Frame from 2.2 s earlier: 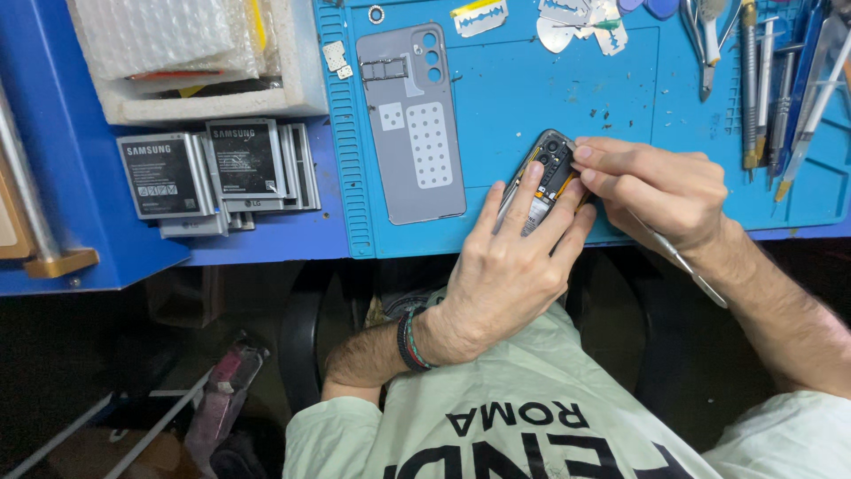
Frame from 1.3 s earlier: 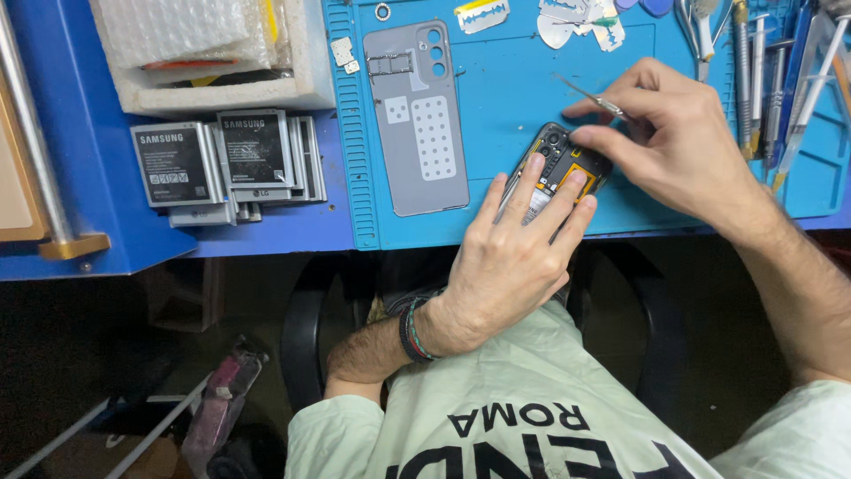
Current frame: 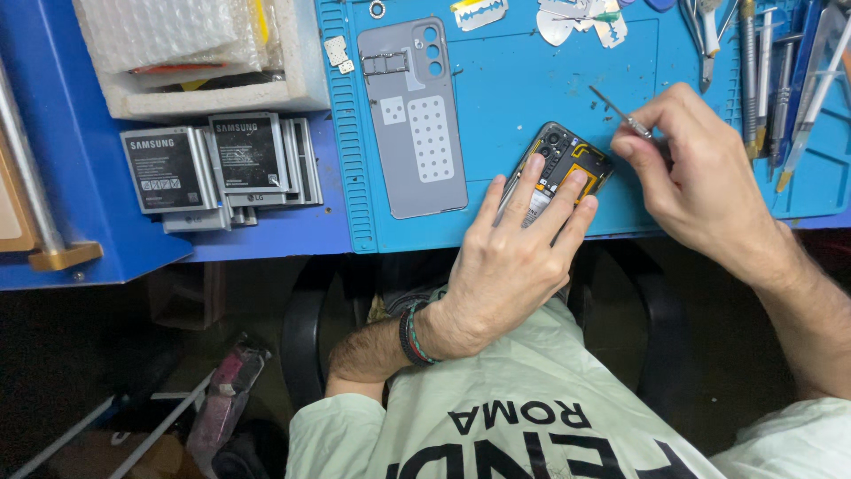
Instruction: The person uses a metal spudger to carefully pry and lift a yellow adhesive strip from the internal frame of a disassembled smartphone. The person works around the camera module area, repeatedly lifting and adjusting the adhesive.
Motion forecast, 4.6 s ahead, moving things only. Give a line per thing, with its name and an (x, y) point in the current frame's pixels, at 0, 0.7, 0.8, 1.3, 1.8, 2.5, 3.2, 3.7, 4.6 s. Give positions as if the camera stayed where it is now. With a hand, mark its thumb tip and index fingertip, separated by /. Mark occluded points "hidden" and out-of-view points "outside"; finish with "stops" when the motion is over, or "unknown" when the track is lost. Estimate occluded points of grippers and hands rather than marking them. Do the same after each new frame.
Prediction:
metal spudger: (652, 136) (731, 155) (717, 167) (662, 223) (665, 220) (665, 221) (654, 215) (661, 212) (661, 206)
left hand: (564, 233)/(592, 203) (547, 245)/(594, 201) (549, 253)/(594, 200) (554, 237)/(594, 200) (572, 226)/(593, 199) stops
right hand: (625, 135)/(630, 135) (684, 156)/(645, 152) (627, 146)/(645, 145) (595, 167)/(598, 171) (593, 160)/(589, 167) (593, 160)/(597, 172) (580, 166)/(586, 165) stops

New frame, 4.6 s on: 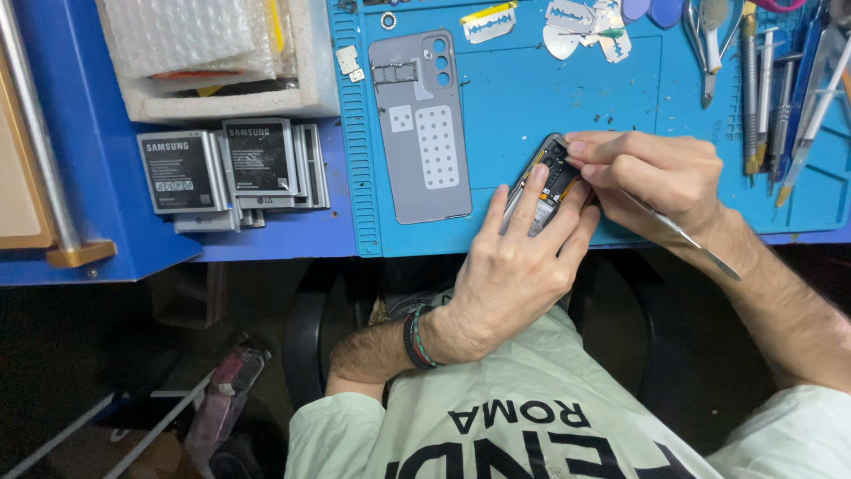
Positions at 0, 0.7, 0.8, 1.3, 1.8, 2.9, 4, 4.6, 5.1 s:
metal spudger: (661, 218) (677, 220) (666, 220) (678, 209) (680, 208) (682, 199) (667, 209) (814, 98) (604, 109)
right hand: (585, 172)/(593, 181) (601, 177)/(609, 186) (591, 172)/(599, 179) (594, 162)/(601, 178) (596, 160)/(607, 177) (598, 157)/(605, 171) (588, 157)/(599, 176) (783, 78)/(722, 114) (558, 136)/(550, 126)

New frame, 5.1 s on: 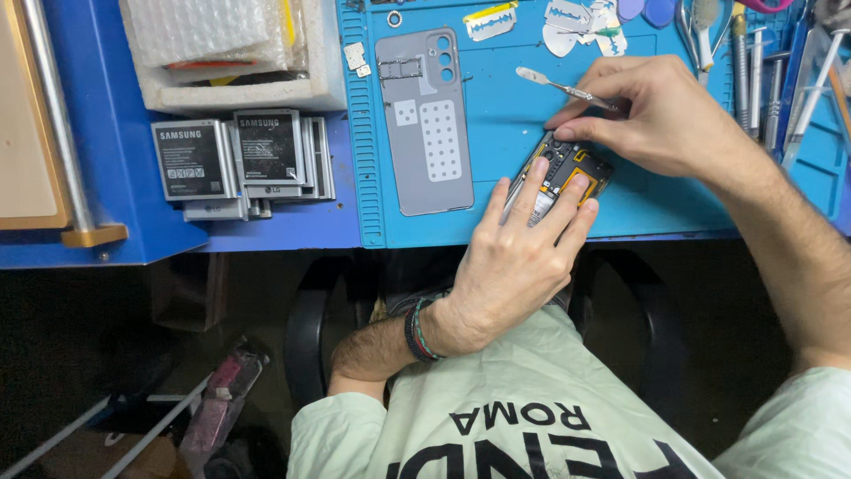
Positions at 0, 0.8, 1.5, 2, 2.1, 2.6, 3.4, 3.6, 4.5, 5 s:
opened smartphone: (547, 197) (544, 199) (547, 197) (559, 206) (566, 208) (541, 223) (569, 223) (565, 223) (553, 215) (524, 210)
metal spudger: (601, 104) (593, 130) (711, 95) (741, 123) (744, 123) (762, 138) (619, 214) (599, 214) (569, 191) (553, 182)
left hand: (565, 234)/(592, 204) (563, 235)/(591, 204) (550, 235)/(594, 203) (557, 232)/(613, 208) (566, 231)/(617, 212) (522, 243)/(580, 227) (474, 188)/(501, 180) (471, 182)/(484, 189) (456, 149)/(460, 168) (549, 260)/(529, 181)
right hand: (557, 130)/(550, 121) (589, 124)/(578, 116) (676, 85)/(708, 30) (752, 88)/(727, 73) (745, 92)/(769, 81) (756, 126)/(686, 111) (580, 259)/(585, 195) (568, 282)/(564, 194) (536, 259)/(537, 174) (525, 254)/(524, 163)

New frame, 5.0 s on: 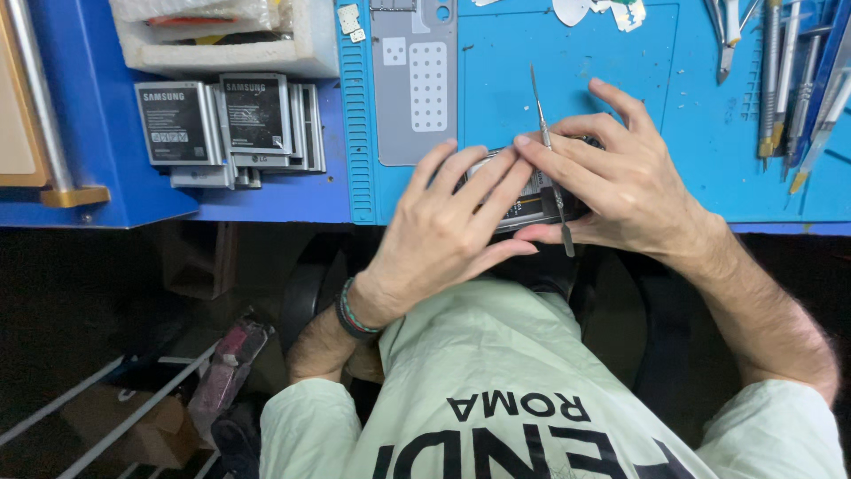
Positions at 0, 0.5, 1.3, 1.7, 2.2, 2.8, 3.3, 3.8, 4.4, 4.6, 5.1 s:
opened smartphone: (519, 190) (532, 186) (493, 195) stops
metal spudger: (551, 162) (750, 193) (647, 231) (618, 241) (631, 232) (652, 220) (655, 217) stops
left hand: (543, 245)/(525, 160) (561, 228)/(576, 159) (556, 212)/(576, 182) (556, 211)/(571, 181) (554, 211)/(571, 184) (556, 209)/(572, 185) (556, 212)/(574, 184) stops
right hand: (518, 237)/(522, 140) (726, 187)/(673, 162) (591, 169)/(603, 186) (579, 175)/(580, 177) (582, 175)/(578, 174) (585, 166)/(599, 186) (584, 162)/(602, 184) (584, 161)/(596, 182) stops

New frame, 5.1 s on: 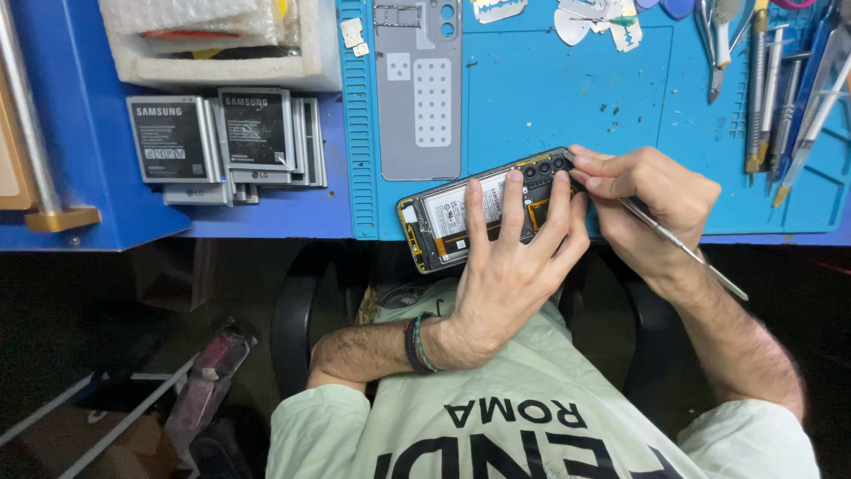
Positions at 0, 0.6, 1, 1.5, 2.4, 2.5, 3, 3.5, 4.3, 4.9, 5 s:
metal spudger: (658, 228) (752, 184) (621, 149) (587, 178) (604, 158) (604, 157) (625, 147) (611, 121) (602, 148) (610, 143) (618, 144)
right hand: (585, 174)/(596, 196) (766, 153)/(684, 186) (584, 146)/(567, 143) (588, 143)/(584, 155) (595, 145)/(590, 141) (595, 147)/(591, 142) (576, 179)/(558, 140) (562, 147)/(560, 143) (579, 145)/(586, 137) (593, 145)/(595, 144) (598, 144)/(598, 144)

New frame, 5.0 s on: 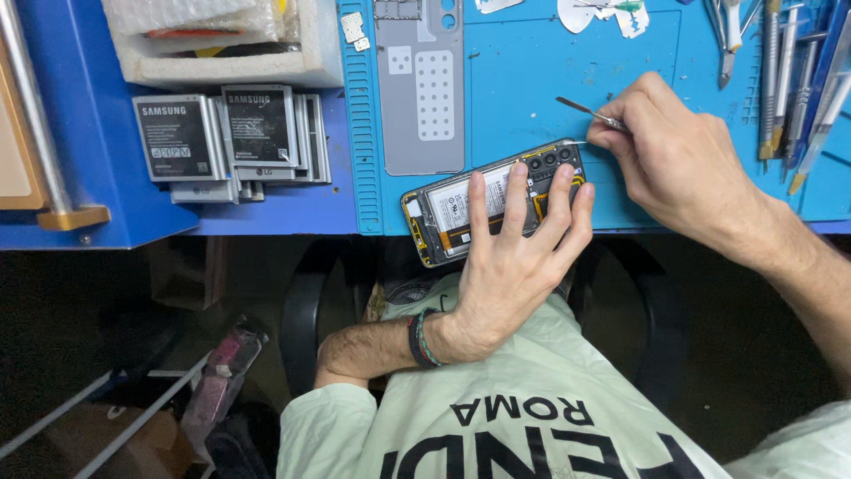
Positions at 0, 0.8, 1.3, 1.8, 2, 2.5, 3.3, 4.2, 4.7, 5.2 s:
opened smartphone: (496, 202) (520, 198) (520, 194) stops
metal spudger: (628, 130) (675, 141) (670, 133) (662, 135) (669, 131) (644, 166) (660, 157) (761, 119) (756, 183) (738, 187)
thin adhesive strip: (576, 141) (610, 154) hidden hidden hidden hidden hidden hidden hidden hidden
left hand: (563, 223)/(586, 188) (520, 243)/(540, 164) (617, 266)/(606, 242) (594, 290)/(607, 226) (590, 284)/(607, 221) (591, 281)/(606, 217) (591, 282)/(605, 217) (602, 244)/(613, 211) (583, 203)/(593, 174) (584, 227)/(612, 198)
right hand: (606, 131)/(607, 131) (638, 140)/(648, 129) (618, 143)/(641, 126) (602, 171)/(599, 162) (602, 153)/(601, 151) (626, 148)/(615, 150) (634, 154)/(632, 152) (805, 82)/(741, 88) (647, 160)/(671, 165) (629, 166)/(650, 176)

